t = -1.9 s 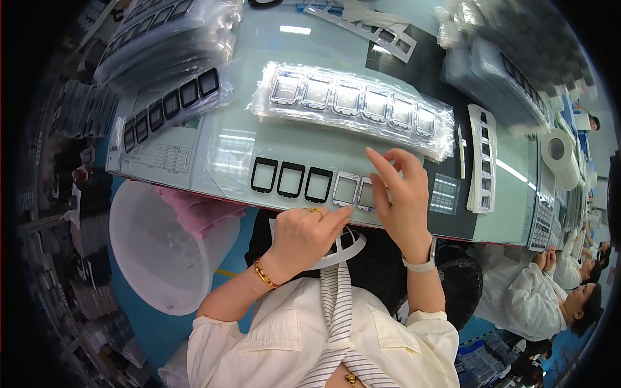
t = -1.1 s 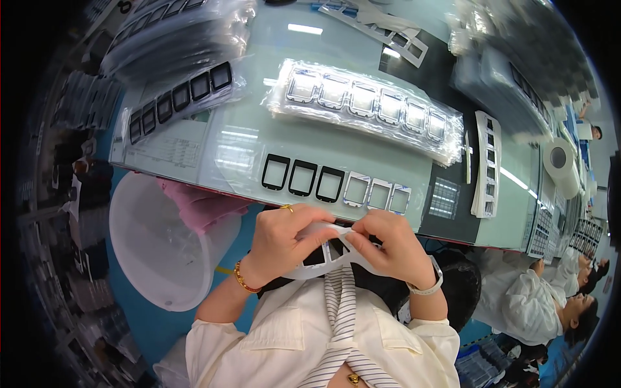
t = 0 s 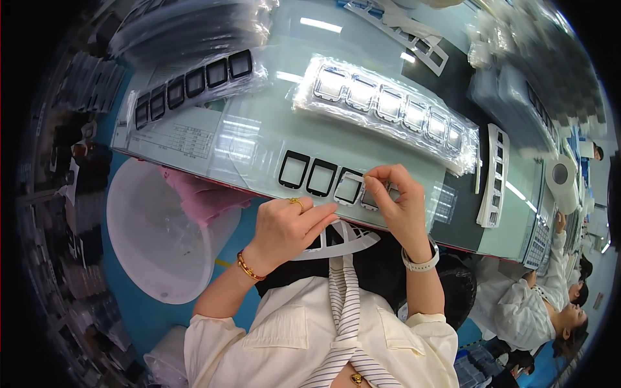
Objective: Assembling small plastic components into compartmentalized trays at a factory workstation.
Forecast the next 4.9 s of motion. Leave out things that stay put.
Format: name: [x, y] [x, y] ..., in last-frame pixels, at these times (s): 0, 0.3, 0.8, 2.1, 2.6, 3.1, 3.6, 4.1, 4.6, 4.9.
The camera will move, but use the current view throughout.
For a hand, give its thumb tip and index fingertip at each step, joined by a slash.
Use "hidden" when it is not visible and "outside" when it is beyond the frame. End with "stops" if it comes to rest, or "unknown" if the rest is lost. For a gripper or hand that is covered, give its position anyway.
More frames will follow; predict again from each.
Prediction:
white die-cut sticker backing strip: [330, 241] [329, 241] [330, 240] [318, 243] [326, 253] [328, 241] [311, 235] [306, 231] stops
white frame-shaped sticker: hidden hidden hidden hidden hidden hidden [335, 181] [322, 180] stops
left hand: [332, 217]/[332, 207] [332, 217]/[333, 207] [332, 215]/[335, 203] [346, 217]/[350, 208] [345, 235]/[344, 213] [315, 224]/[312, 220] [304, 213]/[304, 207] [309, 211]/[312, 199] [305, 207]/[310, 192] [304, 206]/[310, 193]
right hand: [368, 180]/[369, 178] [368, 181]/[370, 177] [368, 180]/[369, 176] [368, 182]/[365, 173] [353, 236]/[348, 219] [346, 224]/[342, 217] [354, 177]/[356, 175] [346, 169]/[347, 167] stops

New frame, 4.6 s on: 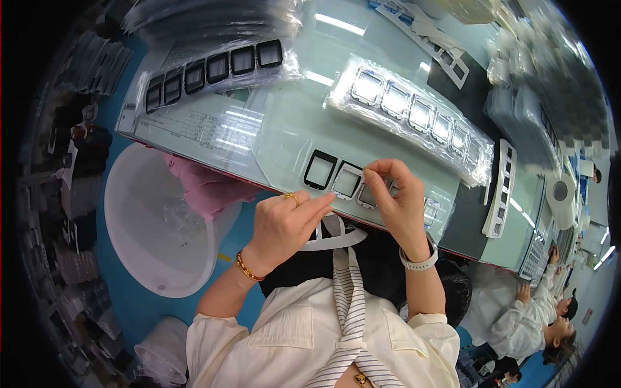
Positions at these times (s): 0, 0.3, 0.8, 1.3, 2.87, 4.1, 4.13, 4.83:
white die-cut sticker backing strip: [322, 232] [322, 232] [317, 235] [316, 236] [334, 232] [304, 234] [304, 234] [299, 232]
left hand: [326, 209]/[332, 194] [325, 207]/[332, 195] [339, 213]/[348, 201] [340, 212]/[348, 202] [327, 229]/[322, 221] [311, 206]/[308, 196] [312, 205]/[309, 194] [308, 203]/[311, 190]
right hand: [369, 174]/[370, 170] [368, 174]/[369, 171] [367, 175]/[370, 171] [366, 169]/[370, 164] [340, 225]/[336, 216] [346, 160]/[348, 159] stops

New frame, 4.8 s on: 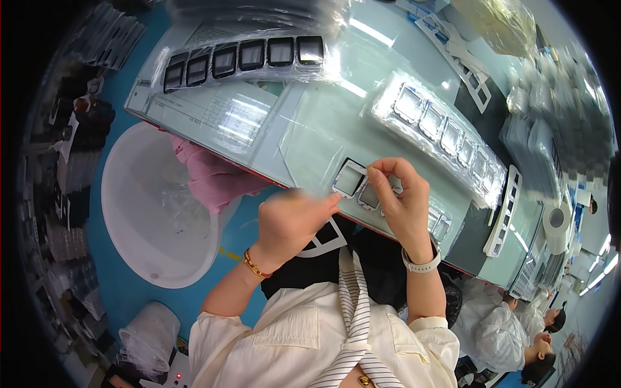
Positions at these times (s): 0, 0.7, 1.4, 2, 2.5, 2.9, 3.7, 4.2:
white die-cut sticker backing strip: [318, 238] [316, 243] [317, 241] [414, 297] [445, 314] hidden hidden hidden
left hand: [329, 209]/[335, 197] [336, 211]/[343, 202] [337, 210]/[344, 203] [367, 288]/[386, 283] [160, 120]/[157, 114] [178, 100]/[173, 107] [315, 165]/[323, 149] [312, 176]/[319, 164]
right hand: [371, 171]/[374, 170] [371, 173]/[374, 170] [365, 171]/[369, 166] [367, 306]/[356, 269] [444, 293]/[446, 295] [460, 292]/[461, 284] [528, 224]/[534, 221] [496, 230]/[500, 229]

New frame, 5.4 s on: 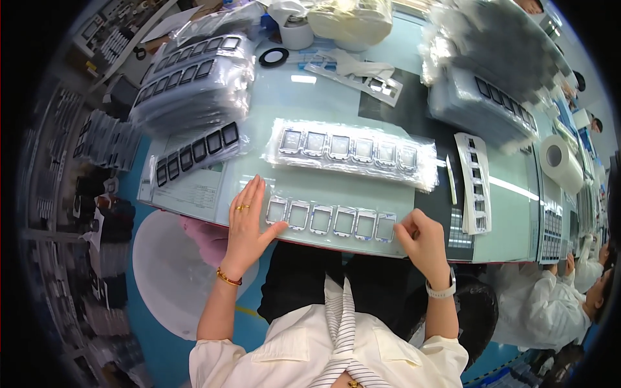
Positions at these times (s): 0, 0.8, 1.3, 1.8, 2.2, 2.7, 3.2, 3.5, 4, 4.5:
clear sheet with six plastic frames: [333, 220] [354, 150] stops
clear sheet with six black frames: [194, 152] [194, 152] [194, 152] [193, 155] [193, 166] [290, 213] [325, 217] stops
left hand: [284, 223]/[262, 181] [285, 127]/[276, 108] [240, 144]/[230, 132] [232, 148]/[223, 130] [227, 158]/[214, 133] [334, 221]/[351, 199] [379, 252]/[387, 244] stops
right hand: [398, 225]/[404, 226] [424, 152]/[429, 162] [438, 191]/[437, 194] [392, 219]/[393, 219] [391, 221]/[392, 220] [391, 224]/[392, 221] [394, 250]/[399, 250] stops

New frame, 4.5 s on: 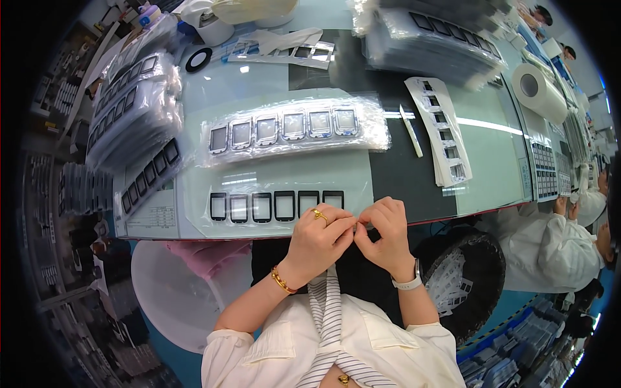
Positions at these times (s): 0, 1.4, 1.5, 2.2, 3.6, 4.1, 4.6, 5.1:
clear sheet with six black frames: [273, 206] [286, 211] stops
white die-cut sticker backing strip: [441, 129] [441, 129] [441, 129] [441, 129] [438, 122] [453, 105] [306, 182] [307, 254]
transparent protective film: [281, 207] [306, 203] [300, 202] hidden hidden hidden hidden hidden
left hand: [349, 226]/[353, 221] [334, 202]/[334, 203] [325, 199]/[326, 201] [133, 227]/[137, 210] unknown
right hand: [361, 225]/[365, 224] [370, 198]/[379, 198] [372, 196]/[382, 198] [380, 191]/[392, 197] [431, 153]/[441, 151] [464, 142]/[466, 143] [433, 210]/[437, 207] [330, 247]/[332, 226]

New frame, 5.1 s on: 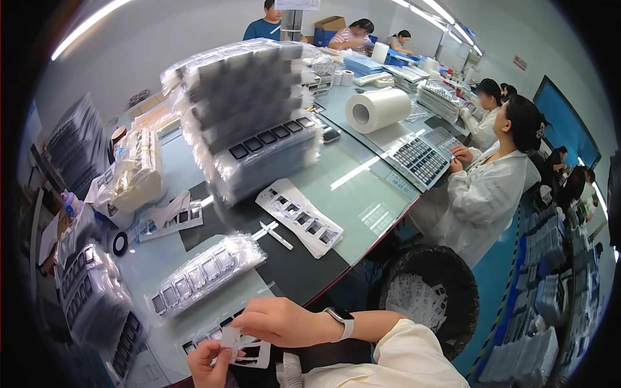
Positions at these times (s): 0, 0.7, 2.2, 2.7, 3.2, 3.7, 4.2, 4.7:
white die-cut sticker backing strip: [241, 349] [257, 358] [264, 351] [264, 350] [264, 350] [265, 348] stops
left hand: [223, 347]/[225, 343] [239, 351]/[243, 339] [270, 336]/[270, 324] [268, 336]/[267, 322] [268, 334]/[267, 322] [268, 333]/[267, 322] [279, 332]/[277, 315] [278, 330]/[277, 316]
right hand: [247, 338]/[236, 325] [258, 337]/[256, 332] [266, 297]/[265, 297] stops

